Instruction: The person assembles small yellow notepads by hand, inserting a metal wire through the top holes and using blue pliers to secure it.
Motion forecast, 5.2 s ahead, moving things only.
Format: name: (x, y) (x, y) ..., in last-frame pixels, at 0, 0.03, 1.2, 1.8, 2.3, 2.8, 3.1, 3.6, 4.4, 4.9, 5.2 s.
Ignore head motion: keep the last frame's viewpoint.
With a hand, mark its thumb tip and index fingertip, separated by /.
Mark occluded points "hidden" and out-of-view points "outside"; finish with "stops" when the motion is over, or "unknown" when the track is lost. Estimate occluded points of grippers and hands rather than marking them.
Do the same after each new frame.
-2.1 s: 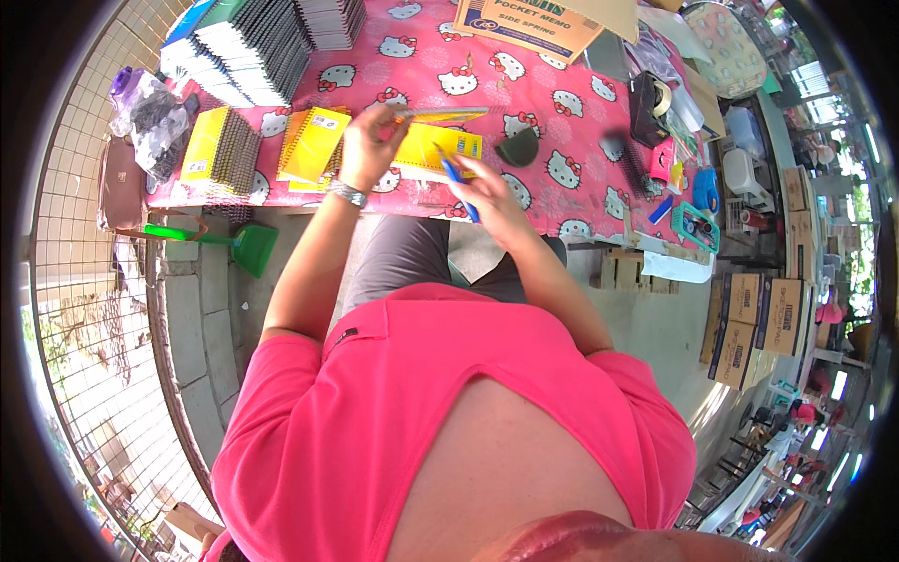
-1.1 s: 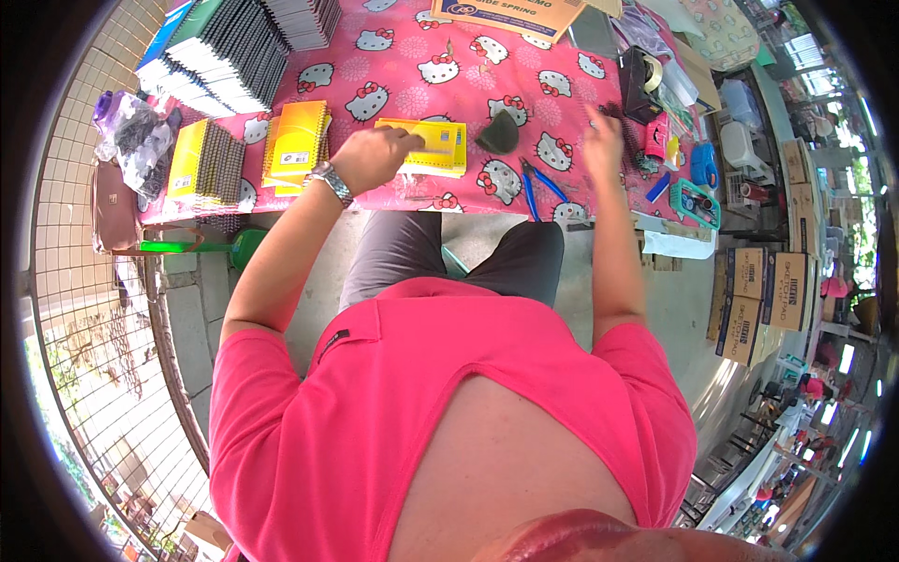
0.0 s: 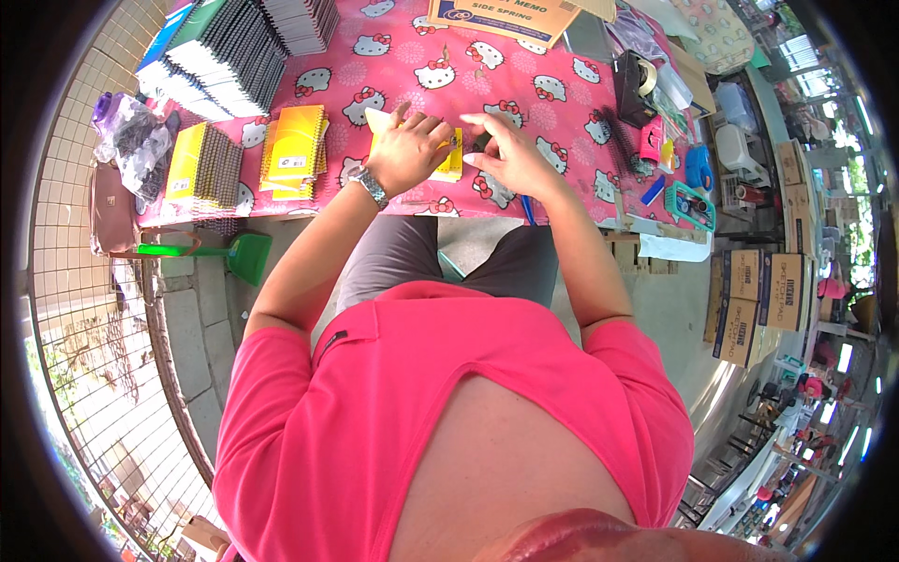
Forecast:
blue-handled pliers: (527, 205) (527, 205) (527, 205) (527, 205) (522, 185) (409, 149) (412, 165) (511, 197) stops
dark green rubbing pad: (482, 142) (482, 142) (481, 140) (467, 121) (502, 131) stops
small yellow notepad: (421, 143) (421, 143) (428, 141) (425, 134) (437, 125) (444, 122) (440, 121) (289, 137) stops
small yellow notepad: hidden hidden hidden (406, 158) (406, 158) (406, 158) (406, 158) (406, 158) (426, 145) stops
thin metal spiral wire: (455, 136) (455, 136) (442, 137) (438, 131) (438, 109) (438, 108) (436, 107) (308, 137) stops
thin metal spiral wire: hidden hidden hidden hidden hidden hidden hidden hidden (606, 125) (468, 130) (464, 135)
left hand: (442, 150)/(445, 133) (442, 150)/(444, 133) (443, 158)/(440, 130) (424, 136)/(417, 113) (410, 119)/(404, 112) (405, 124)/(404, 114) (399, 127)/(400, 117) (264, 158)/(251, 155) (434, 137)/(440, 123) (444, 142)/(443, 128) (446, 142)/(443, 129)
right hand: (472, 144)/(468, 116) (473, 142)/(466, 118) (507, 139)/(478, 121) (474, 127)/(448, 109) (516, 196)/(538, 174) (419, 164)/(428, 123) (418, 152)/(410, 149) (529, 165)/(541, 152) (603, 133)/(604, 122) (475, 136)/(472, 124) (473, 149)/(470, 138)

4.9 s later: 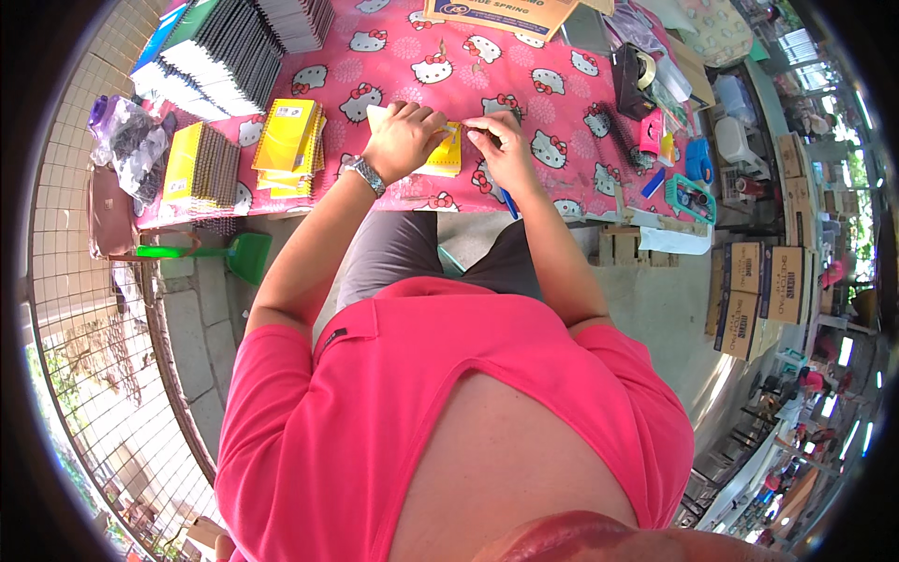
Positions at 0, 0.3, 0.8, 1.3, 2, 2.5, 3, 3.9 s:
dark green rubbing pad: (500, 128) (500, 128) (500, 128) (500, 128) (496, 127) (468, 132) (486, 133) (458, 114)
thin metal spiral wire: (465, 125) (461, 130) (458, 132) (455, 130) (437, 136) (426, 141) (423, 146) (421, 128)
left hand: (441, 137)/(440, 123) (443, 137)/(440, 125) (447, 140)/(441, 125) (453, 144)/(448, 124) (444, 146)/(441, 136) (428, 151)/(421, 132) (434, 158)/(425, 133) (406, 129)/(398, 117)
right hand: (472, 130)/(469, 119) (471, 143)/(467, 132) (473, 137)/(470, 123) (467, 145)/(470, 120) (487, 116)/(500, 88) (460, 151)/(439, 124) (483, 147)/(454, 119) (439, 125)/(432, 107)

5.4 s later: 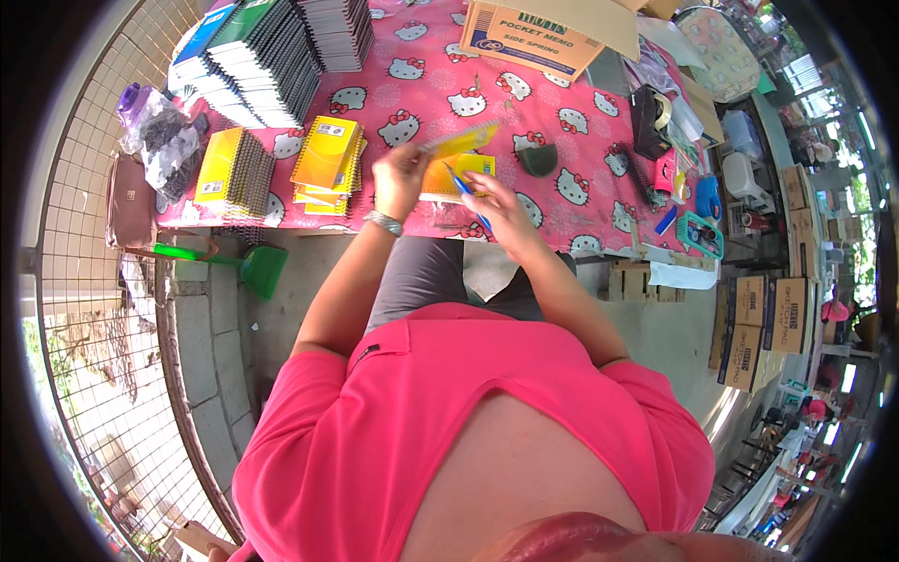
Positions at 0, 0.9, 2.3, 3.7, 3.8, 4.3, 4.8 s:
blue-handled pliers: (465, 191) (530, 220) stops
dark green rubbing pad: (537, 159) (537, 159) (537, 159) (512, 166) (497, 168) (498, 154) (532, 158)
small yellow notepad: (461, 140) (308, 157) stops
small yellow notepad: (458, 176) (458, 175) (458, 166) (469, 172) (467, 170) (467, 168) (482, 162)
thin metal spiral wire: (458, 133) (326, 162) stops
thin metal spiral wire: hidden (620, 166) (490, 162) (478, 169) (478, 168) (475, 168) (482, 150)
left hand: (424, 154)/(423, 154) (460, 205)/(466, 194) (480, 171)/(480, 154) (481, 187)/(474, 160) (480, 188)/(474, 161) (456, 171)/(451, 149) (457, 152)/(450, 141)
right hand: (470, 194)/(468, 175) (607, 176)/(614, 174) (507, 177)/(504, 155) (534, 175)/(501, 155) (506, 178)/(485, 166) (513, 161)/(483, 138) (522, 168)/(535, 136)

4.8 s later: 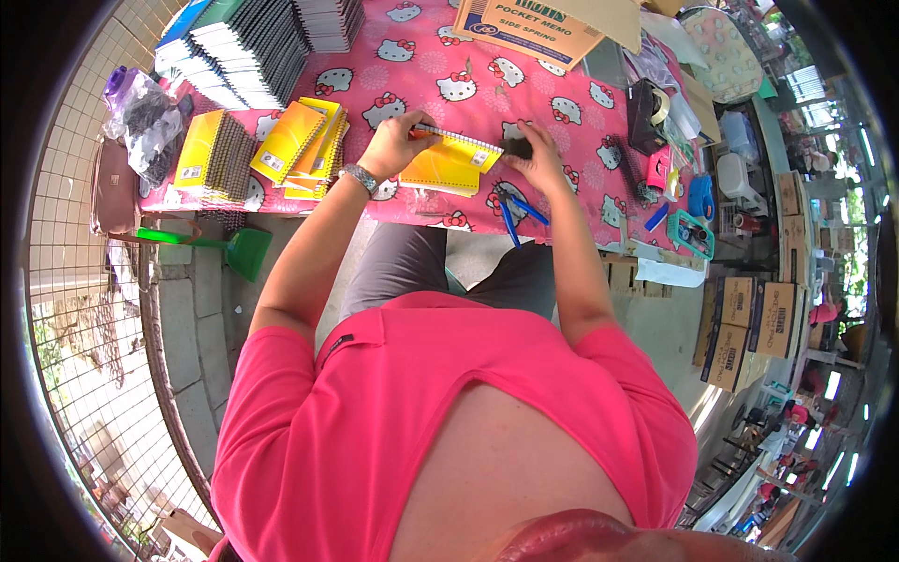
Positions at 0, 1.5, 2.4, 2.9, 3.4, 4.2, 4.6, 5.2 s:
blue-handled pliers: (513, 209) (450, 159) (442, 153) (433, 155) (501, 189) (525, 221) stops
small yellow notepad: (462, 150) (460, 138) (457, 132) (456, 127) (331, 103) (292, 142) stops
thin metal spiral wire: (464, 138) (460, 123) (456, 117) (453, 114) (350, 119) (314, 144) hidden hidden
thin metal spiral wire: hidden hidden hidden hidden hidden (619, 157) (498, 165) (475, 155)
left hand: (438, 139)/(430, 128) (427, 131)/(417, 124) (424, 128)/(420, 122) (416, 136)/(416, 125) (295, 130)/(292, 119) (442, 191)/(453, 174) (429, 191)/(443, 182) (455, 158)/(457, 145)
right hand: (506, 156)/(520, 123) (447, 176)/(459, 148) (438, 170)/(452, 141) (435, 168)/(449, 138) (486, 194)/(496, 171) (619, 165)/(622, 156) (505, 178)/(501, 161) (493, 165)/(486, 156)

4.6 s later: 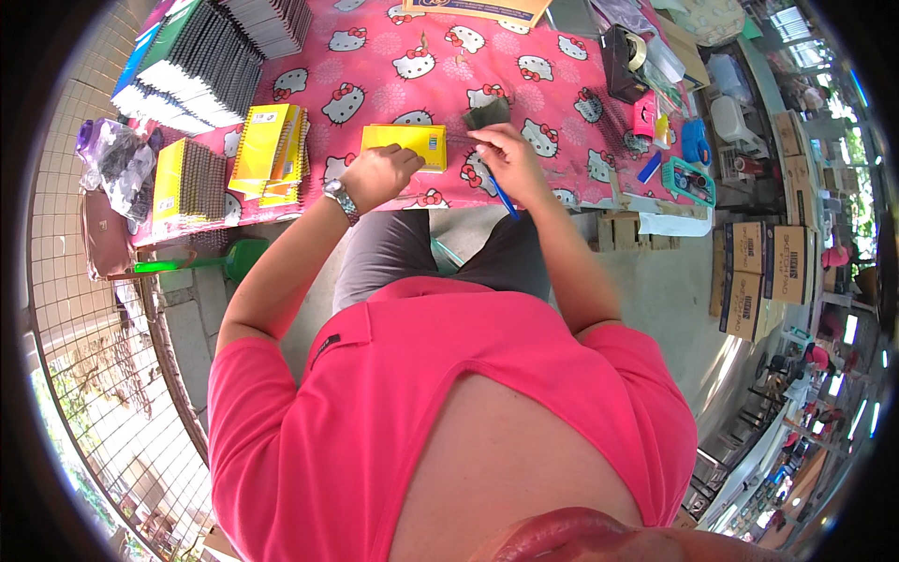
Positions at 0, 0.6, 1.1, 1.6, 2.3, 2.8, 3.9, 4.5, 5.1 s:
blue-handled pliers: (503, 197) (503, 197) (503, 197) (503, 197) (503, 197) (503, 197) (425, 169) (387, 174) (492, 188)
dark green rubbing pad: (487, 115) (487, 115) (487, 115) (467, 125) (449, 138) (435, 119) (478, 120) stops
small yellow notepad: (405, 145) (403, 138) (403, 141) (401, 136) (408, 142) (409, 139) (414, 121) (412, 119) (264, 146)
thin metal spiral wire: (469, 135) (442, 128) (439, 132) (411, 130) (423, 137) (422, 135) (418, 104) (414, 106) hidden
left hand: (402, 172)/(415, 161) (423, 135)/(423, 121) (433, 146)/(434, 127) (417, 148)/(412, 126) (428, 155)/(421, 127) (409, 139)/(398, 117) (392, 125)/(385, 110) (381, 135)/(378, 125) (293, 112)/(294, 82)
right hand: (479, 147)/(472, 130) (463, 136)/(454, 127) (459, 137)/(455, 117) (460, 123)/(450, 114) (457, 133)/(443, 130) (429, 130)/(422, 119) (436, 186)/(446, 147) (397, 160)/(393, 148) (597, 125)/(609, 119)

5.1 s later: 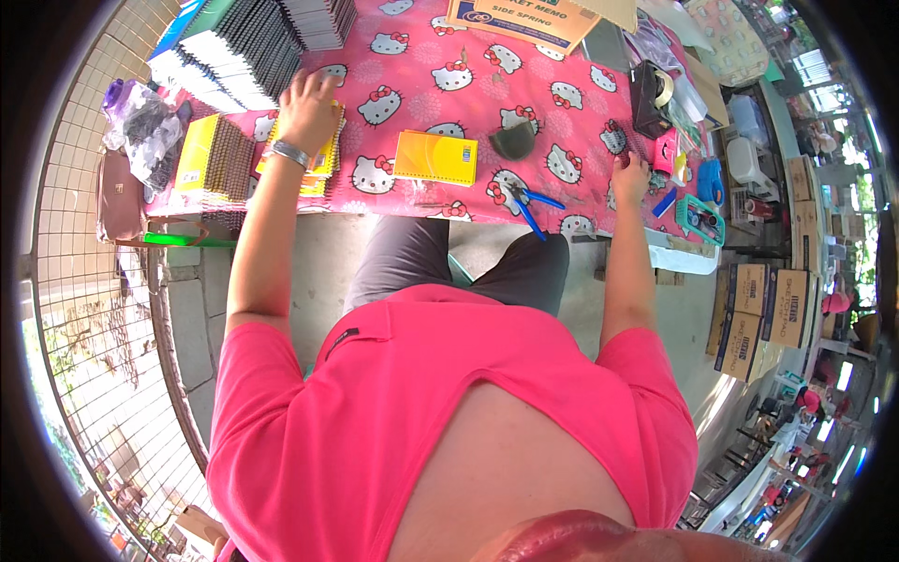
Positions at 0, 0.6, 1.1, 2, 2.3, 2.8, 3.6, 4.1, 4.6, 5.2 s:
blue-handled pliers: (528, 204) (528, 204) (528, 204) (528, 204) (528, 204) (528, 204) (528, 204) (519, 210) (426, 160) (429, 166)
dark green rubbing pad: (513, 140) (513, 140) (513, 140) (503, 132) (499, 149) (484, 147) (464, 135) (514, 149) stops
small yellow notepad: (435, 157) (443, 158) (441, 151) (439, 143) (448, 151) (444, 151) (439, 145) (446, 135) stops
thin metal spiral wire: (622, 149) (553, 134) (476, 145) (449, 141) (461, 150) (461, 149) (454, 143) (460, 120) stops
left hand: (332, 107)/(337, 77) (433, 167)/(446, 156) (457, 150)/(456, 137) (454, 156)/(448, 133) (455, 166)/(456, 141) (453, 163)/(452, 136) (437, 144)/(433, 127) (429, 129)/(422, 120) (426, 137)/(422, 123) (419, 140)/(415, 132)
right hand: (619, 158)/(631, 153) (554, 143)/(552, 129) (489, 157)/(483, 146) (499, 147)/(495, 131) (525, 151)/(498, 133) (489, 159)/(473, 142) (474, 143)/(458, 125) (518, 225)/(539, 195) (436, 187)/(451, 144) (437, 184)/(450, 143)

